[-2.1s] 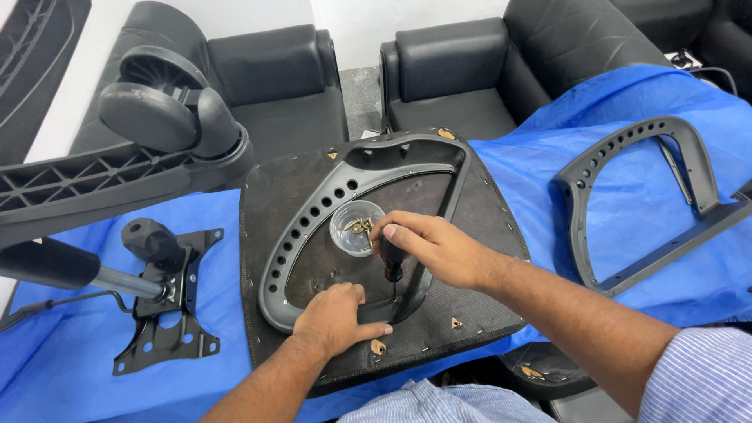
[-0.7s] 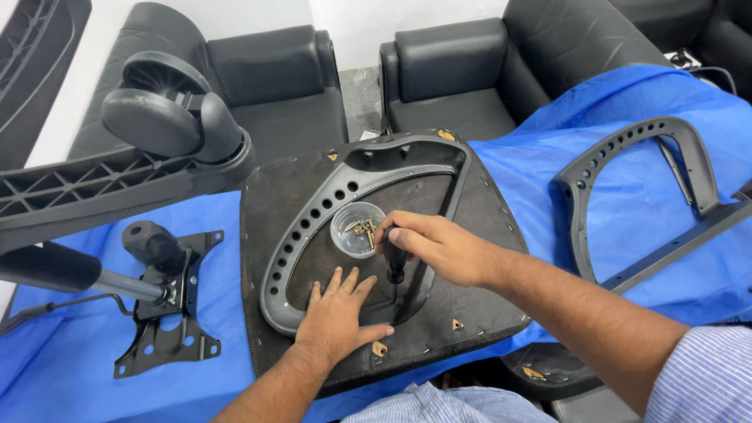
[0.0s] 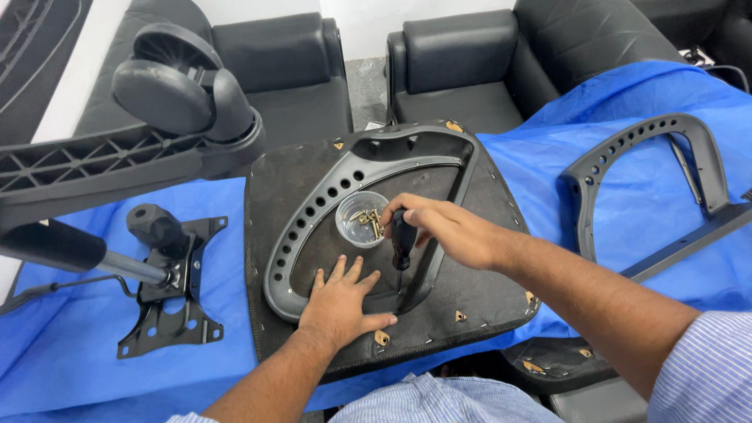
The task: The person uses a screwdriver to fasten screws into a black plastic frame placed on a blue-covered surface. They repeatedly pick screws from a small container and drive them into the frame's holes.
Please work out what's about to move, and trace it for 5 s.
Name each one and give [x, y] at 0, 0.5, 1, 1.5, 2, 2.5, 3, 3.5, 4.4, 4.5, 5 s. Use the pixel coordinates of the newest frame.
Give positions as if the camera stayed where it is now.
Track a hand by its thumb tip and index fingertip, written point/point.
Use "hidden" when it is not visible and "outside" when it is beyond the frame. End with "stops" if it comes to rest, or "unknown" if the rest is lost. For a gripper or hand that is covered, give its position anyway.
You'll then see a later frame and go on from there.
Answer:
left hand: [395, 326]/[375, 273] [394, 314]/[374, 261] [394, 312]/[374, 261] [395, 311]/[373, 260] [394, 313]/[373, 261] [394, 313]/[371, 259] stops
right hand: [409, 216]/[383, 224] [397, 206]/[392, 213] [401, 201]/[390, 212] [399, 202]/[379, 215] [403, 209]/[386, 220] [414, 203]/[383, 226] [414, 203]/[386, 226] [408, 198]/[390, 228] [404, 210]/[379, 234] [407, 207]/[382, 232] [405, 201]/[383, 228]

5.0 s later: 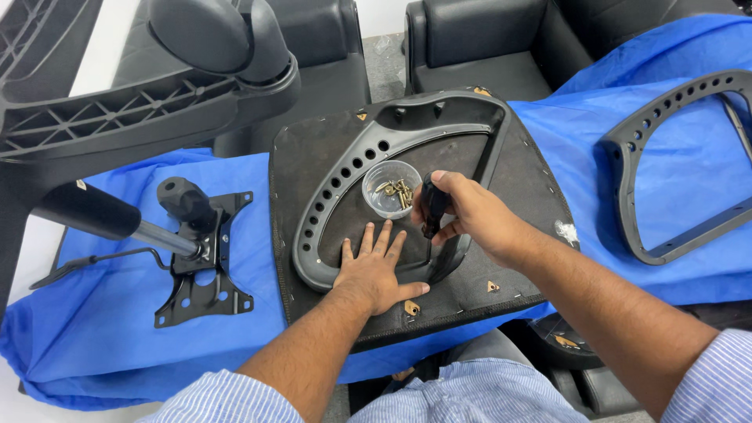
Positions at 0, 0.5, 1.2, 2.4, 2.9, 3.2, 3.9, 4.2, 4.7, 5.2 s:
right hand: [440, 173]/[415, 203] [437, 170]/[413, 199] [443, 171]/[413, 199] [445, 165]/[407, 195] [442, 172]/[411, 199] [453, 167]/[409, 176] [452, 161]/[419, 181] [441, 165]/[424, 179] [438, 165]/[417, 181] [437, 162]/[416, 182]

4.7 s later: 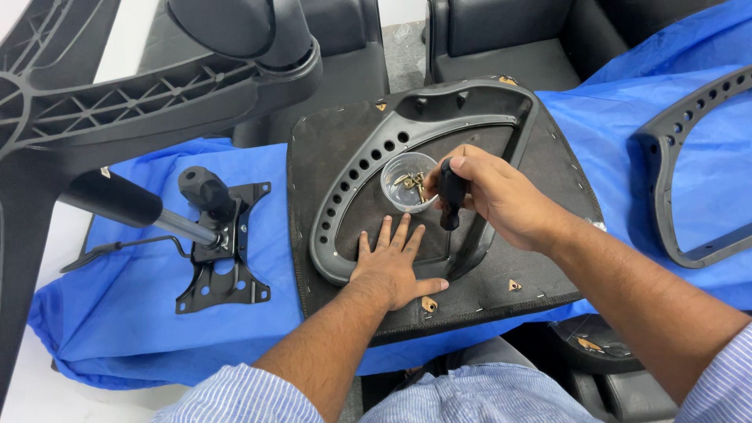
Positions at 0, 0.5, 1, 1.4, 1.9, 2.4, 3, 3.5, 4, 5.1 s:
black-handled screwdriver: [450, 203] [455, 198] [460, 197] [457, 204] [460, 203] [465, 201] [482, 199] [499, 200] [507, 191] [495, 194]
black plastic armrest frame: [396, 146] [398, 143] [396, 143] [398, 146] [402, 140] [378, 153] [383, 152] [390, 157] [386, 149] [386, 149]
left hand: [448, 287]/[419, 226] [449, 286]/[419, 224] [449, 286]/[419, 224] [450, 286]/[419, 224] [449, 282]/[415, 238] [460, 279]/[418, 263] [452, 283]/[421, 257] [454, 290]/[425, 263] [444, 281]/[417, 256] [445, 280]/[420, 255]
right hand: [458, 160]/[435, 176] [457, 157]/[434, 177] [463, 158]/[444, 175] [466, 163]/[436, 182] [462, 168]/[438, 189] [463, 170]/[444, 190] [480, 169]/[460, 186] [495, 171]/[471, 170] [510, 159]/[492, 160] [495, 160]/[484, 168]

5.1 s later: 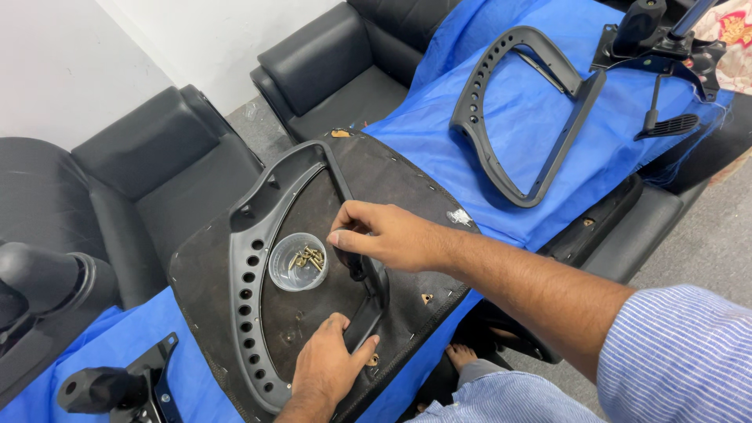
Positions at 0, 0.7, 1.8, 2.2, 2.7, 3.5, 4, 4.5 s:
black-handled screwdriver: [353, 261] [356, 259] [357, 258] [353, 266] [346, 269] [338, 271] [341, 259] [343, 262]
right hand: [333, 237]/[334, 241] [340, 233]/[331, 246] [348, 230]/[327, 252] [336, 249]/[326, 255] [325, 252]/[316, 266] [313, 244]/[315, 270] [325, 229]/[315, 259] [324, 233]/[321, 257]

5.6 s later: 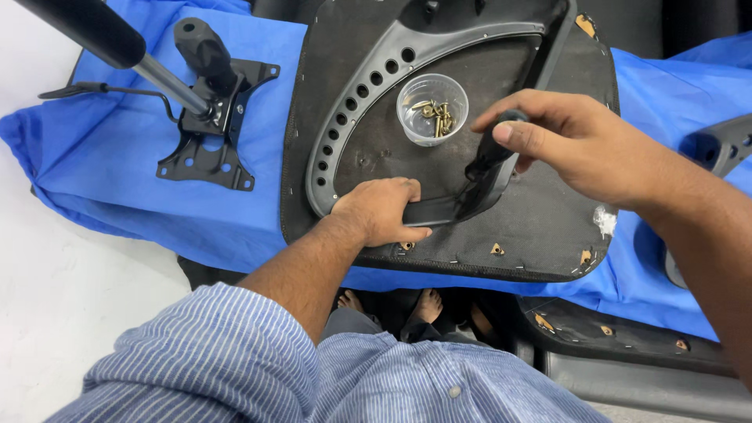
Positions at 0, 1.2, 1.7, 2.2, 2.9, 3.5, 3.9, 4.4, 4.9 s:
black-handled screwdriver: [488, 155] [492, 157] [506, 136] [508, 125] [498, 147] [490, 147] [485, 152] [488, 149] [492, 148]
black plastic armrest frame: [399, 66] [399, 82] [406, 71] [393, 70] [387, 79] [392, 77] [393, 76] [392, 78] [388, 80]
left hand: [424, 236]/[413, 199] [415, 246]/[391, 213] [425, 237]/[395, 204] [428, 238]/[398, 204] [425, 245]/[408, 182] stops
right hand: [503, 133]/[480, 128] [526, 102]/[483, 121] [539, 81]/[489, 104] [552, 77]/[498, 98] [526, 101]/[481, 89] [518, 100]/[482, 111] [486, 108]/[477, 115] [509, 105]/[490, 106] [510, 99]/[480, 104]

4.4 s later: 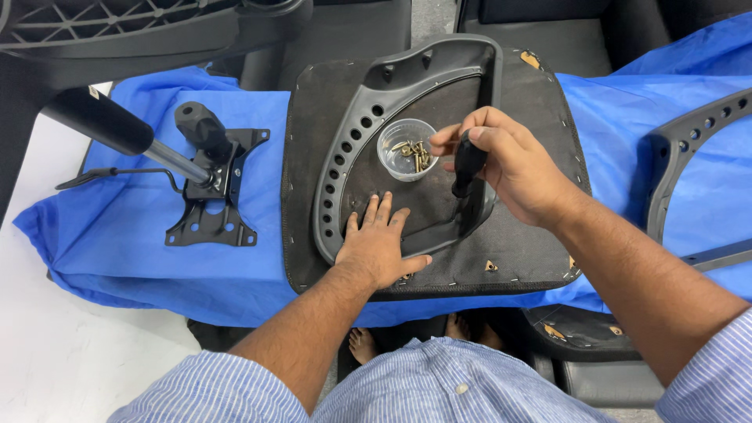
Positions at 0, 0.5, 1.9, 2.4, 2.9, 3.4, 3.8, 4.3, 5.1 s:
black-handled screwdriver: [465, 170] [468, 169] [462, 173] [455, 180] [460, 175] [452, 178] [453, 176] [454, 174] [455, 169]
left hand: [428, 261]/[402, 208] [428, 264]/[401, 209] [436, 263]/[421, 228] [442, 259]/[426, 228] [443, 257]/[436, 228] [435, 259]/[420, 237] [438, 260]/[418, 230] [437, 259]/[419, 232] [433, 256]/[415, 227]
right hand: [476, 131]/[460, 134] [476, 126]/[451, 134] [471, 131]/[435, 149] [459, 141]/[435, 163] [467, 133]/[437, 150] [451, 144]/[437, 143] [441, 158]/[436, 150] [456, 181]/[459, 154] [447, 135]/[437, 154]

